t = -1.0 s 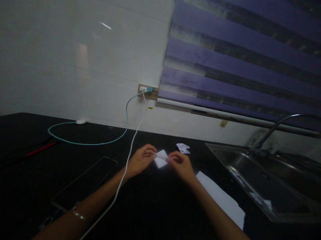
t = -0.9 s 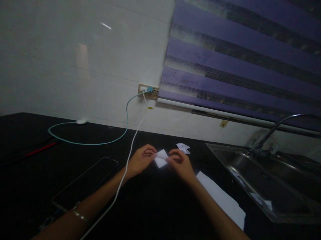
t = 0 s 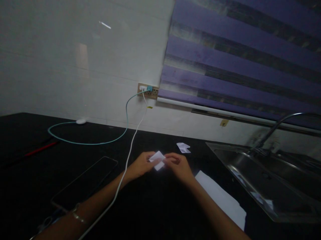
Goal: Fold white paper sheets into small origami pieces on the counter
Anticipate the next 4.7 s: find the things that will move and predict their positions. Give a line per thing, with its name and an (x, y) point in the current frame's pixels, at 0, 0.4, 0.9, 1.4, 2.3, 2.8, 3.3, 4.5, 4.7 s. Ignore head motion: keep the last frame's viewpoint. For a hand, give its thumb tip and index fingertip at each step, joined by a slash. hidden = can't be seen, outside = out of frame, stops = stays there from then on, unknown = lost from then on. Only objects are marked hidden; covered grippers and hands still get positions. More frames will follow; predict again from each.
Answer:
right hand: (164, 160)/(164, 158) (165, 161)/(166, 157) (165, 159)/(165, 161) (165, 161)/(167, 156) (169, 154)/(167, 156) (167, 156)/(169, 154) (167, 159)/(164, 157) stops

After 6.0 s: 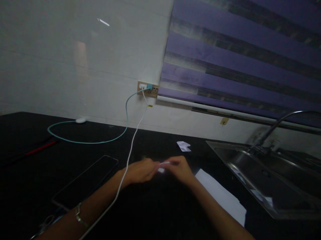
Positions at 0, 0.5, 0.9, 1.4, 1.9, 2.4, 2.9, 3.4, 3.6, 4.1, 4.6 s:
small folded white origami piece: (162, 167) (163, 166) (162, 164) (161, 161) (162, 164) (164, 160) (163, 160) (161, 161) (160, 165) (158, 172) (160, 168)
left hand: (160, 168)/(160, 174) (161, 165)/(160, 172) (160, 158)/(158, 176) (161, 161)/(160, 173) (163, 162)/(161, 168) (164, 161)/(161, 157) (164, 156)/(165, 168) (165, 159)/(167, 173) (167, 162)/(165, 181) (164, 171)/(164, 186) (161, 162)/(156, 172)
right hand: (162, 165)/(161, 166) (163, 162)/(162, 165) (163, 166)/(165, 167) (162, 164)/(165, 167) (162, 166)/(163, 166) (166, 160)/(164, 160) (166, 160)/(162, 159) (165, 161)/(161, 161) (165, 163)/(160, 160) (161, 167)/(161, 171) (162, 163)/(161, 164)

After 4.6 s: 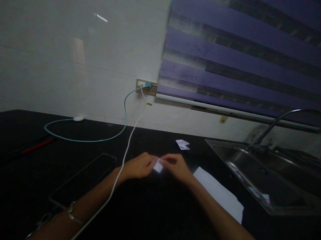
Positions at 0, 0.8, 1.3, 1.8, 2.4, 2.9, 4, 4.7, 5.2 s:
small folded white origami piece: (159, 166) (162, 150) (160, 154) (158, 155) (159, 160) (159, 161) (176, 154) (182, 153) (182, 153)
smartphone with teal lanyard: (84, 180) (84, 180) (84, 180) (84, 180) (84, 180) (84, 180) (84, 180) (88, 186) (90, 182)
left hand: (160, 161)/(155, 170) (155, 143)/(160, 146) (164, 158)/(162, 157) (158, 151)/(159, 160) (159, 153)/(156, 168) (163, 160)/(157, 170) (158, 162)/(151, 162) (103, 176)/(116, 149) (108, 170)/(119, 147)
right hand: (161, 161)/(159, 162) (170, 149)/(171, 149) (168, 153)/(169, 152) (166, 156)/(168, 154) (165, 159)/(163, 158) (164, 166)/(159, 165) (179, 156)/(176, 155) (185, 154)/(183, 153) (185, 155)/(183, 154)

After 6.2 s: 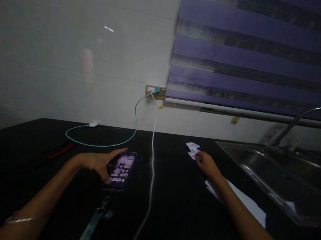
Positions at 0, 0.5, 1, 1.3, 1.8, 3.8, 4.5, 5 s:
left hand: (108, 183)/(129, 148) (118, 176)/(130, 149) unknown

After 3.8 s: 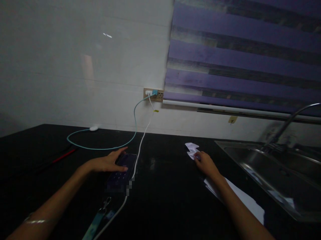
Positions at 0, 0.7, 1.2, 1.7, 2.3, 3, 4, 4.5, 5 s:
small folded white origami piece: (192, 155) (192, 155) (192, 155) (192, 155) (192, 156) (192, 156) (192, 155) (194, 156) (198, 156)
left hand: (124, 168)/(127, 148) (121, 175)/(126, 149) (127, 152)/(128, 153) (120, 175)/(127, 149) (130, 151)/(129, 154) (120, 163)/(126, 149) (121, 164)/(126, 148) unknown
right hand: (196, 158)/(194, 157) (196, 158)/(194, 157) (196, 158)/(194, 156) (196, 158)/(194, 157) (196, 158)/(194, 157) (196, 158)/(194, 157) (196, 158)/(194, 157) (199, 156)/(196, 153) (213, 190)/(207, 166)

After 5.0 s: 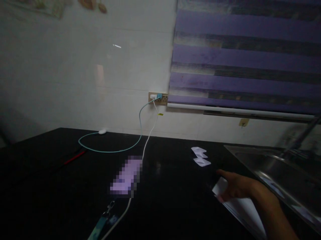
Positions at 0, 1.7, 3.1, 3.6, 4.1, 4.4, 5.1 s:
white paper sheet: (236, 201) (232, 198) (189, 164) (189, 164) (187, 185) (190, 189) (184, 169)
right hand: (224, 200)/(216, 173) (226, 183)/(223, 185) (197, 162)/(193, 158) (196, 163)/(193, 158) (191, 171)/(187, 165) (190, 170)/(186, 157) (189, 162)/(190, 167)

